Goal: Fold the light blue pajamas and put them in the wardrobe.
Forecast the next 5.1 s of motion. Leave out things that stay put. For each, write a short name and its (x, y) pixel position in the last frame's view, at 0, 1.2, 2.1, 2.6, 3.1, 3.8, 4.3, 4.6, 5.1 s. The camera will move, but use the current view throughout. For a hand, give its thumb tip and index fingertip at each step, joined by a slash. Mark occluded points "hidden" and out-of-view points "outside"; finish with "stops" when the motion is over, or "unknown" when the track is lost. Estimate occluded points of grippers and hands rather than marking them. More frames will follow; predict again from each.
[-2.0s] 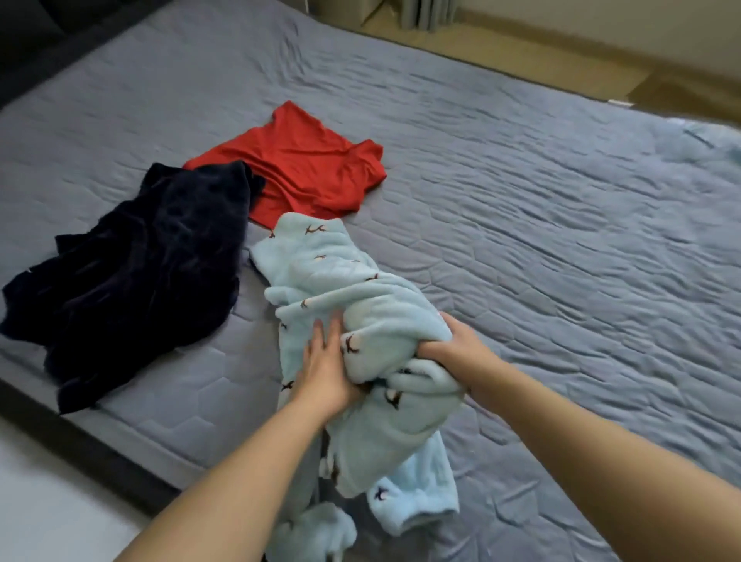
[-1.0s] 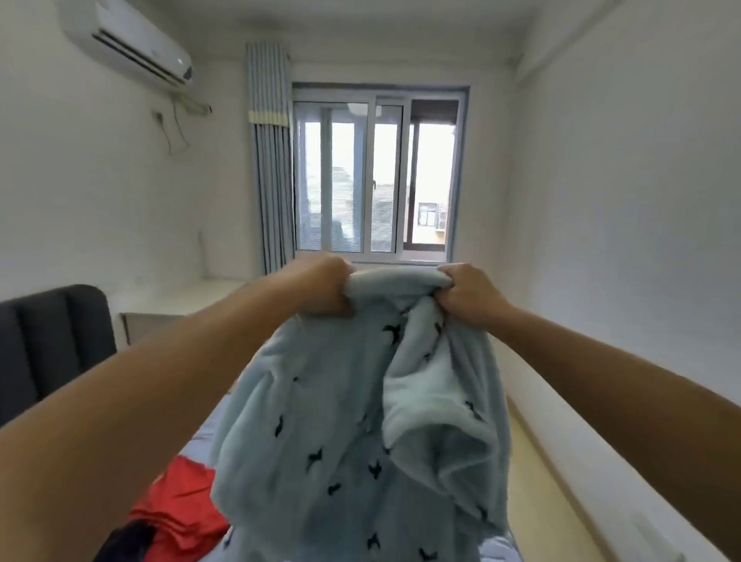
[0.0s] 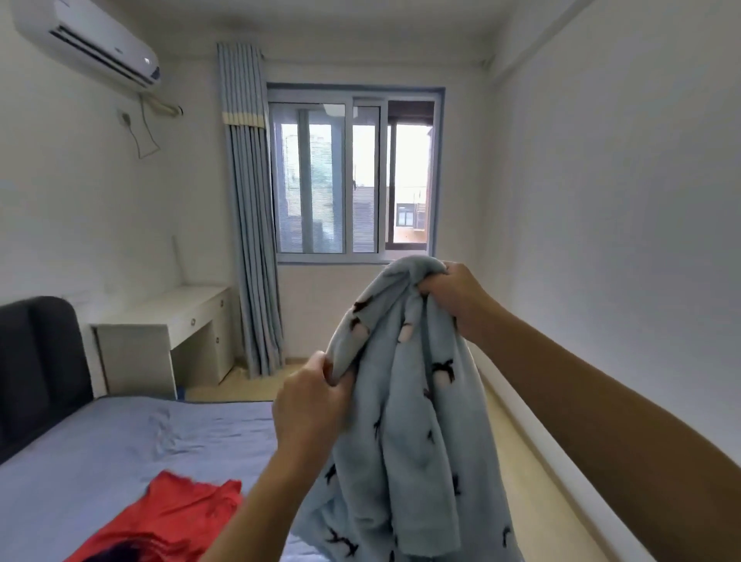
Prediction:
light blue fleece pajama top: (411, 435) (390, 559) (422, 525) (398, 525) (387, 501) (414, 482) outside outside outside
left hand: (353, 361)/(334, 380) (373, 464)/(363, 442) (380, 450)/(386, 449) (387, 349)/(382, 350) (300, 355)/(284, 352) (317, 284)/(300, 287) (339, 485)/(330, 452) outside outside
right hand: (416, 288)/(407, 279) (400, 430)/(397, 426) (434, 350)/(428, 346) (458, 435)/(439, 430) (452, 342)/(443, 340) (497, 286)/(489, 291) (390, 478)/(394, 446) outside outside

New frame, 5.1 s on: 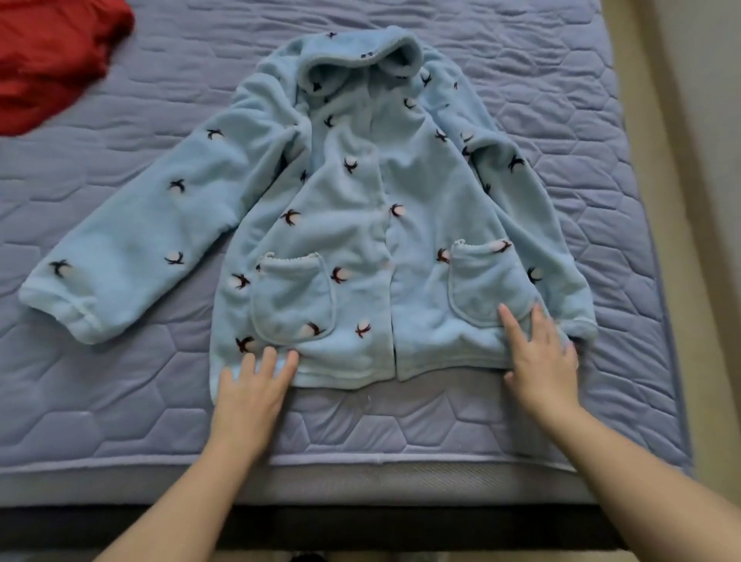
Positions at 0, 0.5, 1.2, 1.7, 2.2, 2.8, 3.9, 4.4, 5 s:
light blue fleece pajama top: (380, 214) (354, 236) (362, 260) (364, 261) (353, 262) (332, 271) (300, 207) (262, 223) (319, 236)
left hand: (252, 408)/(275, 368) (148, 424)/(170, 403) (330, 488)/(356, 435) (263, 499)/(259, 457) (140, 434)/(133, 432) (104, 516)/(110, 487) outside outside (12, 196)/(14, 231)
right hand: (509, 364)/(505, 299) (495, 408)/(459, 359) (554, 471)/(546, 481) (456, 509)/(450, 447) (293, 439)/(321, 423) (336, 451)/(358, 440) (132, 218)/(152, 186) (134, 199)/(156, 190) (175, 175)/(196, 145)

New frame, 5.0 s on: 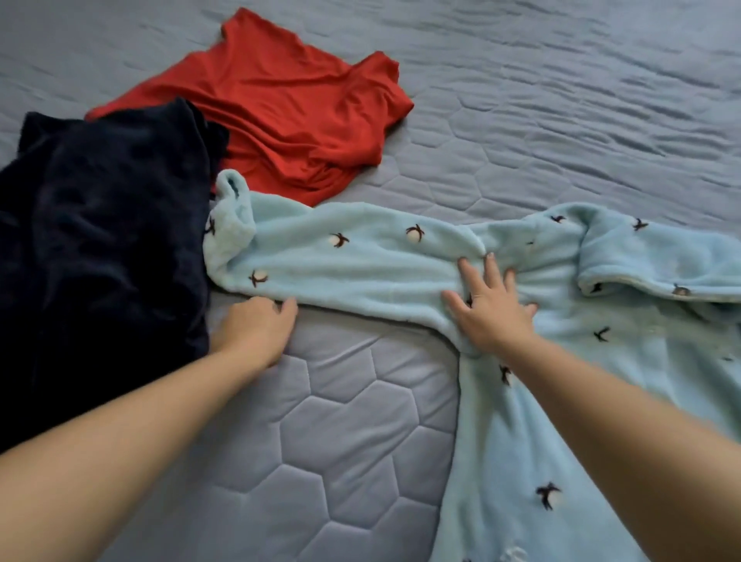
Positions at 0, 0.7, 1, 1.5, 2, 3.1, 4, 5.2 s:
light blue fleece pajama top: (660, 440) (672, 400) (635, 339) (640, 330) (667, 342) (681, 313) (642, 323) (509, 276)
left hand: (290, 293)/(276, 327) (376, 353)/(356, 286) (356, 236)/(350, 223) (376, 218)/(362, 214) (508, 218)/(505, 208) (616, 177)/(607, 182) (509, 183)/(498, 190) (179, 198)/(162, 196)
right hand: (443, 292)/(463, 258) (432, 316)/(492, 264) (464, 294)/(482, 273) (580, 233)/(564, 213) (693, 232)/(689, 219) (726, 199)/(733, 217) (644, 175)/(659, 145) (379, 191)/(384, 188)

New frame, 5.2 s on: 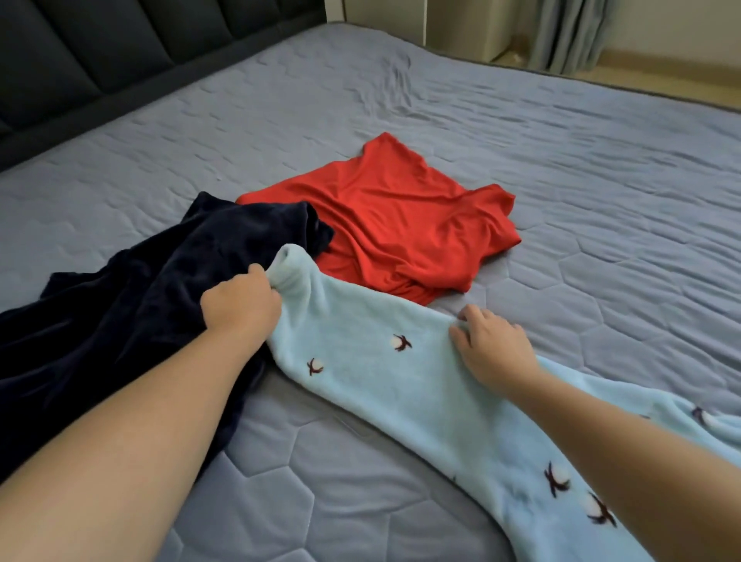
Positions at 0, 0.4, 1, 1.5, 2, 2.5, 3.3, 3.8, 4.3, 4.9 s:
light blue fleece pajama top: (602, 492) outside outside outside outside outside hidden outside hidden hidden
left hand: (265, 286)/(253, 281) (391, 529)/(378, 448) outside outside unknown
right hand: (455, 323)/(463, 319) (488, 449)/(485, 393) outside unknown

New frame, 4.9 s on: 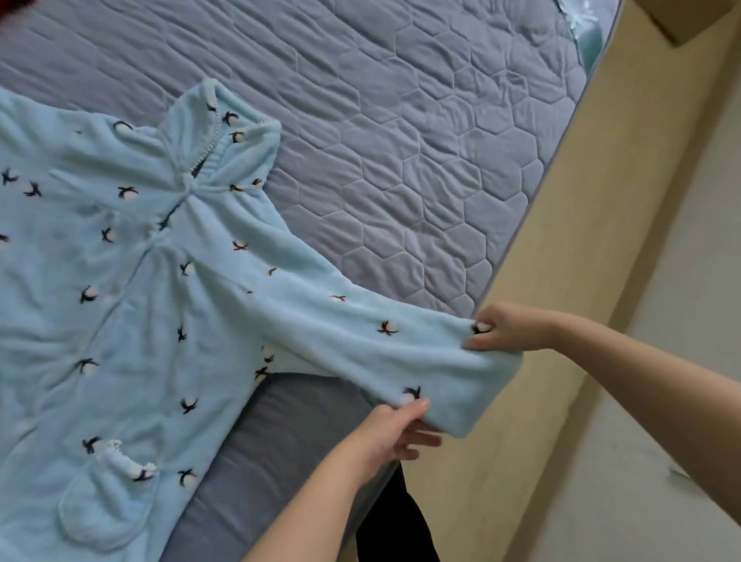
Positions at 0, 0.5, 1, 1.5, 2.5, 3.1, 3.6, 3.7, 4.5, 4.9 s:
light blue fleece pajama top: (104, 336) (168, 319) (206, 302) (225, 317) (253, 311) (312, 292) (386, 280) (382, 283) (276, 293) (248, 284)
left hand: (434, 404)/(440, 412) (322, 278)/(340, 253) (308, 223)/(313, 219) (359, 354)/(359, 328) (391, 303)/(409, 287) (424, 323)/(426, 300) (469, 297)/(460, 293) (471, 302)/(461, 297) (347, 260)/(339, 225) (340, 273)/(337, 236)
right hand: (460, 341)/(486, 344) (480, 339)/(491, 350) (485, 365)/(505, 373) (467, 362)/(463, 361) (535, 424)/(524, 405) (503, 395)/(497, 392) (539, 407)/(546, 372) (522, 414)/(542, 380) (502, 408)/(515, 385) (378, 313)/(379, 278)

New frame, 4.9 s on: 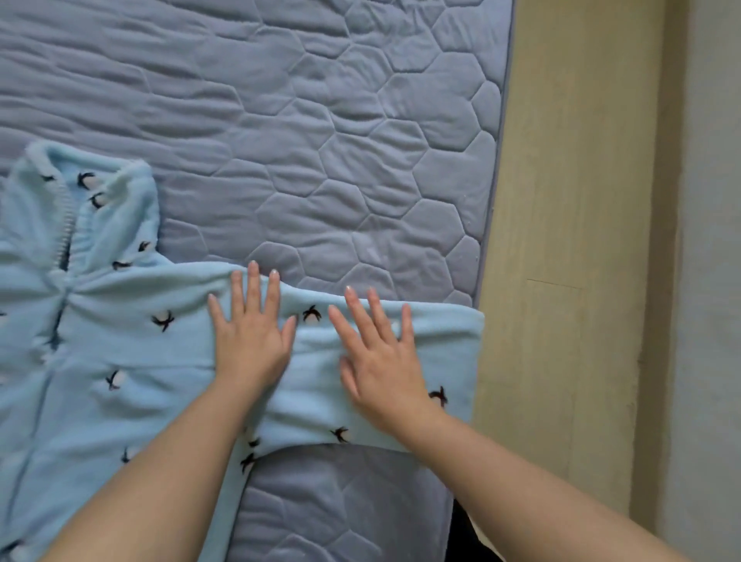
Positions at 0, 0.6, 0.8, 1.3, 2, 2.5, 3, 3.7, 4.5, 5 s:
light blue fleece pajama top: (64, 435) (64, 435) (89, 452) (99, 487) outside outside (17, 517) (52, 481) (34, 508) (25, 507)
left hand: (290, 318)/(270, 274) (350, 352)/(333, 304) (415, 383)/(404, 335) (450, 442)/(437, 372) outside outside (218, 453)/(233, 446) outside outside (19, 505)/outside
right hand: (347, 358)/(334, 310) (446, 346)/(458, 298) (462, 353)/(463, 336) (573, 371)/(584, 372) (181, 547)/(169, 550) (210, 414)/(209, 378) (189, 277)/(202, 273) (138, 436)/(126, 390) (131, 441)/(130, 393) (139, 402)/(125, 360)

